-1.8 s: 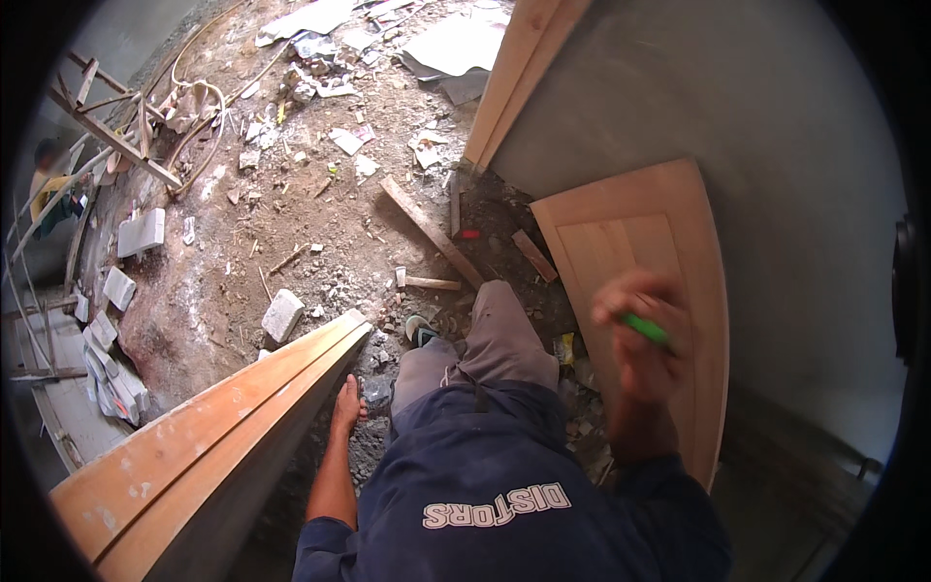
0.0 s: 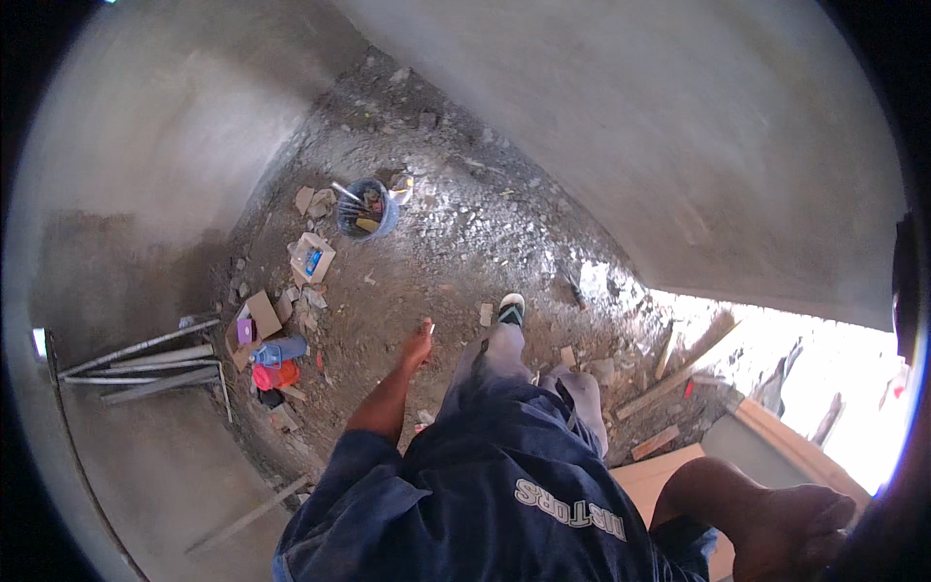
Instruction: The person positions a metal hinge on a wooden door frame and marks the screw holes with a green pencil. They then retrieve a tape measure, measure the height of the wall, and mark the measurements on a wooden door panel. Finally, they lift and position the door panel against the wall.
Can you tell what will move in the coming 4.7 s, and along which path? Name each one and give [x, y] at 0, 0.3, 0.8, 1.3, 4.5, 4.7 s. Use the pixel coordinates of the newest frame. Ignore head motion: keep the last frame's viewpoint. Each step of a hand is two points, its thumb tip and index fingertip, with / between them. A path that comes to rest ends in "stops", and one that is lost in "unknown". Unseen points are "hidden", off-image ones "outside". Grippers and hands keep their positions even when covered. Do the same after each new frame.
metal hinge: [431, 329] [404, 342] hidden hidden hidden hidden
left hand: [428, 319]/[431, 336] [397, 337]/[410, 350] [391, 392]/[411, 401] [335, 380]/[356, 388] [297, 286]/[296, 285] [316, 298]/[314, 297]

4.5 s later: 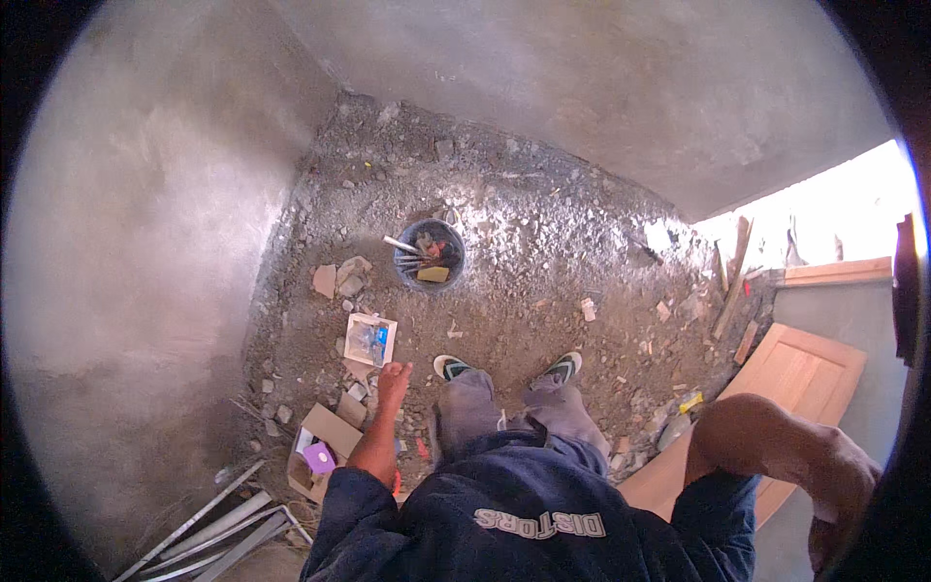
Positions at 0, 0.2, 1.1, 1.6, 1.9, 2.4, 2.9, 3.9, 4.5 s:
green pencil: hidden hidden hidden hidden hidden [614, 301] [735, 319] [817, 277] [836, 166]
yellow and orange tape measure: hidden hidden hidden hidden [452, 228] [603, 288] [728, 301] [807, 265] [815, 192]
left hand: [412, 365]/[403, 368] [449, 366]/[439, 369] [509, 335]/[492, 317] [492, 310]/[476, 293] [492, 302]/[481, 289] [552, 305]/[540, 302] [725, 292]/[713, 305] [811, 266]/[802, 264] [809, 191]/[804, 193]

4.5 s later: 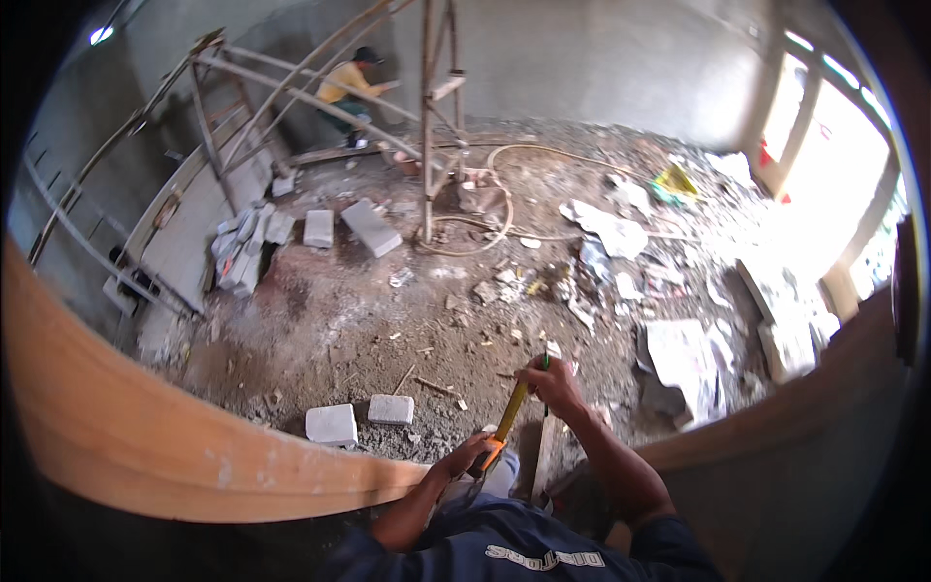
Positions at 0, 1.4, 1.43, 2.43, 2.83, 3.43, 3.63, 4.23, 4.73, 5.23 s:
green pencil: [545, 364] hidden hidden [211, 240] [178, 235] [170, 202] [167, 214] [172, 232] [201, 191] [199, 196]
yellow and orange tape measure: [487, 455] [373, 320] [368, 320] [195, 307] [164, 283] [133, 283] [136, 285] [159, 267] [143, 279] [148, 266]
left hand: [495, 445]/[501, 441] [372, 315]/[374, 318] [366, 311]/[368, 315] [200, 309]/[204, 313] [167, 282]/[171, 287] [137, 282]/[141, 288] [142, 292]/[145, 296] [146, 312]/[149, 313] [150, 295]/[155, 293] [157, 278]/[160, 280]
right hand: [523, 372]/[528, 381] [366, 294]/[370, 302] [358, 295]/[363, 303] [204, 240]/[209, 248] [172, 234]/[179, 242] [167, 201]/[168, 208] [163, 213]/[164, 219] [168, 230]/[169, 237] [198, 191]/[198, 197] [195, 195]/[194, 200]

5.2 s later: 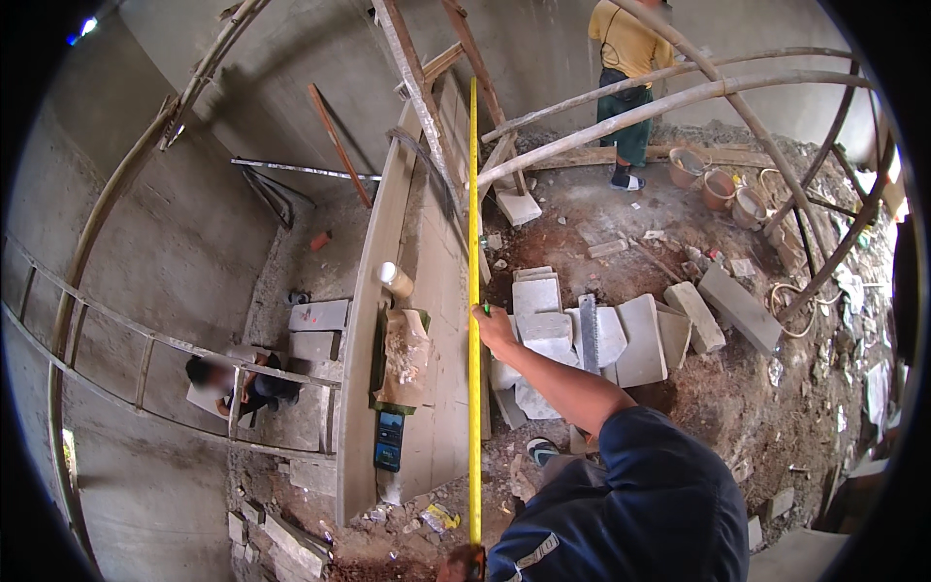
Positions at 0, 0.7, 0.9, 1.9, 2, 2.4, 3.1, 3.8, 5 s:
green pencil: [486, 308] [468, 355] [456, 392] [425, 357] [420, 361] [416, 316] [418, 283] [418, 295] [433, 300]
yellow and orange tape measure: [476, 563] [459, 498] [455, 520] [431, 542] [422, 522] [412, 500] [411, 482] [416, 422] [420, 402]
left hand: [474, 548]/[479, 543] [478, 563]/[480, 557] [480, 568]/[481, 562] [423, 516]/[425, 519] [414, 495]/[417, 499] [406, 469]/[409, 475] [404, 453]/[408, 455] [407, 389]/[414, 392] [412, 374]/[419, 376]
right hand: [473, 306]/[471, 320] [452, 351]/[448, 366] [441, 390]/[440, 406] [413, 354]/[411, 367] [408, 358]/[409, 372] [405, 318]/[405, 333] [411, 280]/[408, 291] [413, 292]/[410, 300] [419, 301]/[417, 307]

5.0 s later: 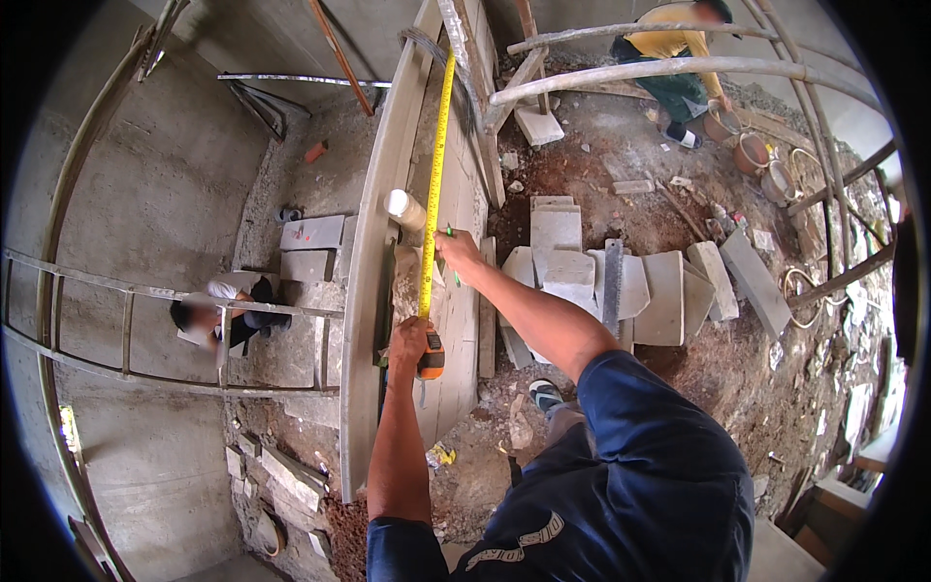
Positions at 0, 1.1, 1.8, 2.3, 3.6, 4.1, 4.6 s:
green pencil: [449, 234] [452, 238] [455, 232] [462, 226] [463, 224] stops
yellow and orange tape measure: [431, 355] [431, 375] [425, 465] [430, 475] [428, 497] [428, 504] [426, 516]
left hand: [422, 322]/[429, 324] [421, 344]/[430, 347] [417, 441]/[419, 441] [422, 447]/[426, 448] [425, 472]/[429, 470] [425, 477]/[430, 478] [425, 491]/[431, 495]
right hand: [433, 236]/[430, 242] [433, 246]/[435, 249] [435, 238]/[436, 241] [440, 236]/[443, 238] [442, 232]/[444, 232] [442, 229]/[446, 229] [445, 224]/[449, 226]

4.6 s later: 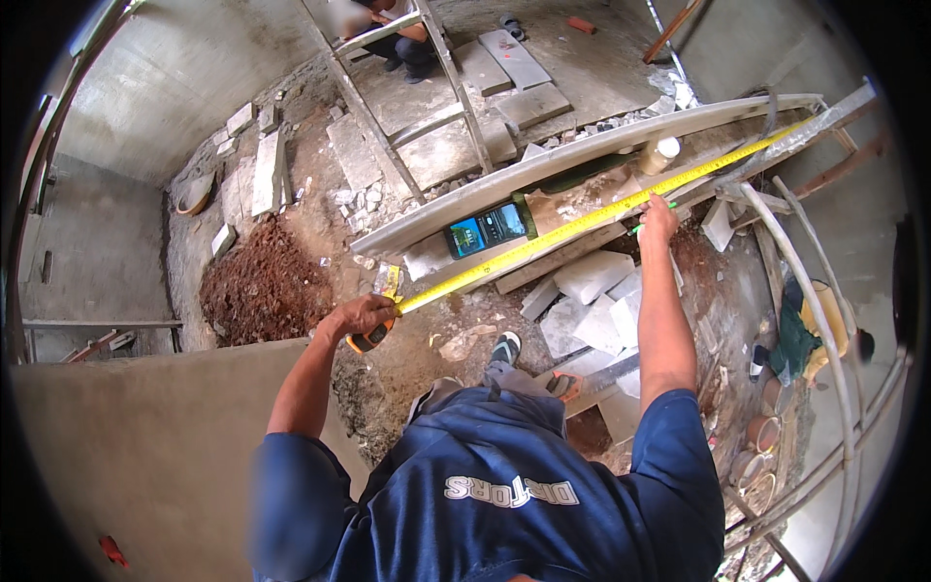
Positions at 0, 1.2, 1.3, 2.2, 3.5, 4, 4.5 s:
green pencil: [665, 210] [666, 211] [666, 210] [655, 200] [606, 301] [578, 332] [559, 268]
yellow and orange tape measure: [371, 332] [333, 353] [333, 353] [344, 345] [330, 335] stops
left hand: [397, 313]/[392, 320] [350, 337]/[349, 341] [351, 337]/[349, 340] [353, 328]/[352, 328] [349, 319]/[351, 320] stops
right hand: [651, 191]/[649, 195] [656, 189]/[655, 190] [657, 189]/[655, 189] [638, 187]/[637, 192] [599, 285]/[592, 286] [571, 317]/[565, 319] [547, 255]/[541, 253]

